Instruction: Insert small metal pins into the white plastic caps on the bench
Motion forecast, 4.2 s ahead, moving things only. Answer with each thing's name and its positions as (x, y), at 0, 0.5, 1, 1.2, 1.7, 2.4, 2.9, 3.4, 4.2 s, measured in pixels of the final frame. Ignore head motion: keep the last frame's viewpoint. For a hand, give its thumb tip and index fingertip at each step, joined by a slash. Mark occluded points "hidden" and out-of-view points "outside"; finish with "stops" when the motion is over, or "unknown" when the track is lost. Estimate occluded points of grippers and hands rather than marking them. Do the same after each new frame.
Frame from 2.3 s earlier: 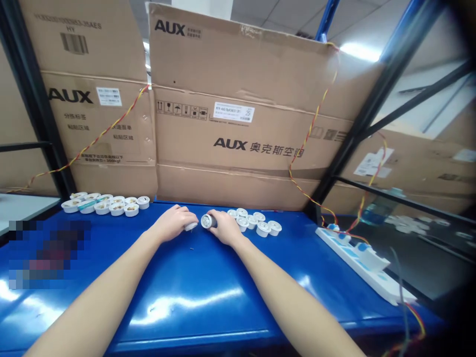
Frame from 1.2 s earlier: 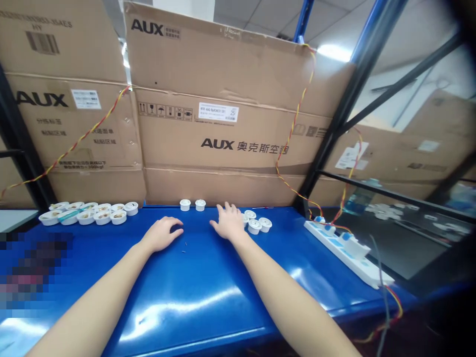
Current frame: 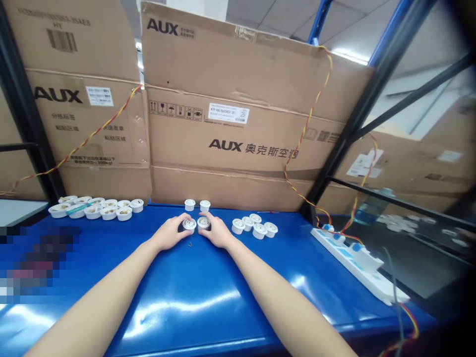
white plastic cap: (189, 224) (184, 226) (184, 231) (185, 226) (171, 216) (181, 203) stops
white plastic cap: (203, 223) (199, 227) (202, 224) (214, 219) (216, 217) (213, 205) stops
white plastic cap: (238, 226) (238, 226) (238, 226) hidden hidden hidden hidden (193, 220) (188, 225)
white plastic cap: (247, 223) (247, 223) (247, 223) (247, 223) (247, 223) hidden hidden (205, 223) (202, 225)
left hand: (192, 231)/(194, 223) (181, 225)/(194, 221) (183, 228)/(192, 232) (181, 228)/(191, 224) (175, 222)/(170, 225) (183, 221)/(181, 211) (183, 221)/(183, 216) (187, 227)/(195, 216) (184, 227)/(195, 225)
right hand: (200, 231)/(200, 214) (204, 228)/(195, 225) (206, 228)/(202, 220) (212, 227)/(216, 212) (211, 224)/(217, 227) (220, 219)/(228, 208) (205, 216)/(216, 206) (199, 230)/(198, 211) (208, 228)/(199, 224)

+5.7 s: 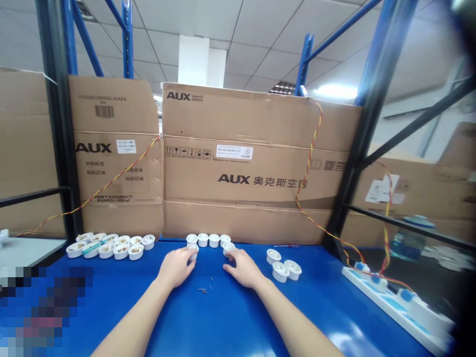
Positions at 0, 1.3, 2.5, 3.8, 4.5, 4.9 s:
white plastic cap: (273, 256) (241, 262) (198, 272) (203, 250) stops
white plastic cap: (280, 272) (252, 281) (215, 273) (215, 251) stops
white plastic cap: (292, 270) (292, 270) (292, 270) (292, 270) (234, 270) (221, 271)
left hand: (193, 260)/(199, 254) (200, 269)/(213, 268) (198, 269)/(208, 270) (206, 268)/(209, 258) (199, 277)/(213, 278) (197, 273)/(211, 268)
right hand: (226, 266)/(225, 256) (246, 272)/(240, 259) (221, 274)/(209, 270) (233, 255)/(238, 248) (235, 280)/(227, 261) (219, 283)/(218, 259)

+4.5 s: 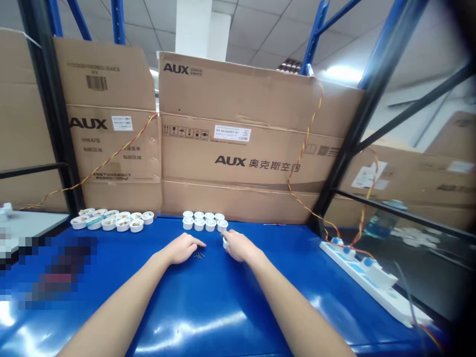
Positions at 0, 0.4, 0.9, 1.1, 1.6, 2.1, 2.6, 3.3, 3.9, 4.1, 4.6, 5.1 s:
white plastic cap: (226, 241) (215, 241) (206, 245) (216, 232) (234, 227) (232, 226) (232, 227) stops
left hand: (196, 246)/(208, 247) (193, 242)/(206, 239) (192, 239)/(202, 234) (193, 242)/(206, 239) (200, 251)/(213, 254) (199, 251)/(212, 255) (191, 242)/(200, 240) (197, 245)/(201, 244) (199, 243)/(201, 246) (200, 241)/(201, 245) (207, 240)/(205, 239) (205, 235)/(205, 234)
right hand: (227, 249)/(220, 235) (213, 251)/(213, 233) (211, 244)/(198, 244) (218, 237)/(211, 227) (235, 234)/(238, 222) (233, 229)/(239, 221) (213, 244)/(214, 247) (213, 246)/(214, 247) (212, 245)/(212, 247) (209, 245)/(207, 244) (207, 239)/(205, 241) (226, 225)/(224, 226)

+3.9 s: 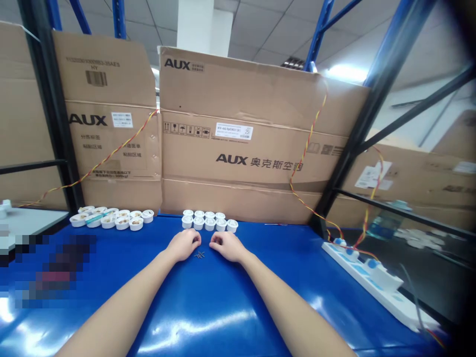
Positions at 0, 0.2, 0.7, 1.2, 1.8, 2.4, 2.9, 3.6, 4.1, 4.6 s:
white plastic cap: (187, 222) (187, 222) (187, 222) (187, 222) (187, 222) (187, 222) (187, 222) (187, 222) (187, 222) (194, 236)
white plastic cap: (232, 226) (232, 226) (232, 226) (230, 229) (228, 232) (202, 235) (204, 237) (207, 235) (236, 234) (251, 237)
left hand: (199, 242)/(200, 245) (199, 239)/(200, 244) (207, 238)/(204, 238) (205, 234)/(204, 232) (203, 235)/(204, 233) (204, 242)/(205, 228) (204, 244)/(209, 232) (212, 244)/(212, 230) (189, 232)/(187, 217) (197, 241)/(198, 231)
right hand: (211, 244)/(211, 245) (209, 243)/(207, 242) (206, 238)/(204, 239) (226, 223)/(224, 225) (231, 226)/(230, 227) (211, 233)/(210, 235) (209, 236)/(208, 237) (207, 232)/(208, 229) (233, 235)/(239, 230) (206, 251)/(203, 250)

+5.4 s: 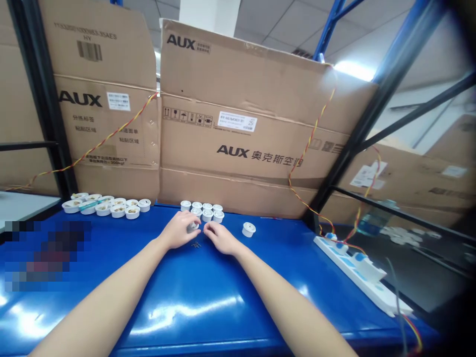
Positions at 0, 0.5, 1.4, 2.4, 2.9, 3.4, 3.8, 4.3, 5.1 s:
white plastic cap: (193, 225) (192, 224) (191, 223) (204, 228) (203, 225) (224, 228) (241, 229) stops
white plastic cap: (196, 212) (196, 212) (196, 212) (196, 212) (196, 212) (196, 212) (196, 212) (190, 221) (191, 224)
left hand: (199, 230)/(202, 226) (202, 229)/(203, 231) (197, 231)/(196, 215) (204, 234)/(210, 219) (205, 233)/(209, 218) (196, 226)/(198, 211) (189, 223)/(193, 212) (193, 226)/(191, 222) (194, 229)/(196, 223)
right hand: (205, 230)/(204, 235) (203, 227)/(204, 232) (207, 224)/(207, 228) (206, 224)/(207, 224) (204, 225)/(207, 220) (219, 229)/(222, 222) (236, 224)/(245, 219) (205, 245)/(200, 242) (212, 240)/(208, 238)

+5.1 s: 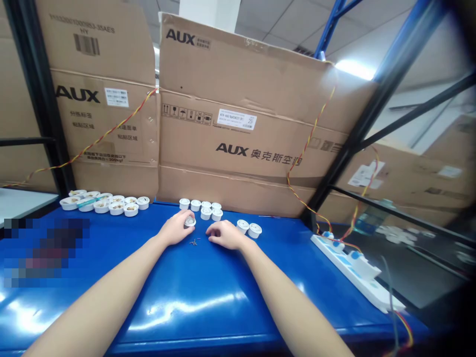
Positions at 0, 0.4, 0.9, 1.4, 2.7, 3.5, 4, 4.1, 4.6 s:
white plastic cap: (190, 221) (190, 222) (197, 224) (196, 223) (202, 221) (204, 220) (223, 218) (227, 221) (233, 223)
left hand: (193, 226)/(195, 220) (193, 228)/(196, 221) (199, 229)/(203, 222) (200, 228)/(204, 221) (202, 229)/(205, 216) (205, 228)/(206, 215) (197, 224)/(203, 225) (194, 224)/(201, 229) (189, 225)/(200, 228)
right hand: (211, 238)/(207, 236) (210, 235)/(207, 234) (208, 234)/(206, 235) (205, 226)/(205, 230) (204, 220)/(204, 223) (209, 213)/(207, 218) (217, 222)/(222, 214) (223, 221)/(228, 217) (205, 226)/(203, 212)

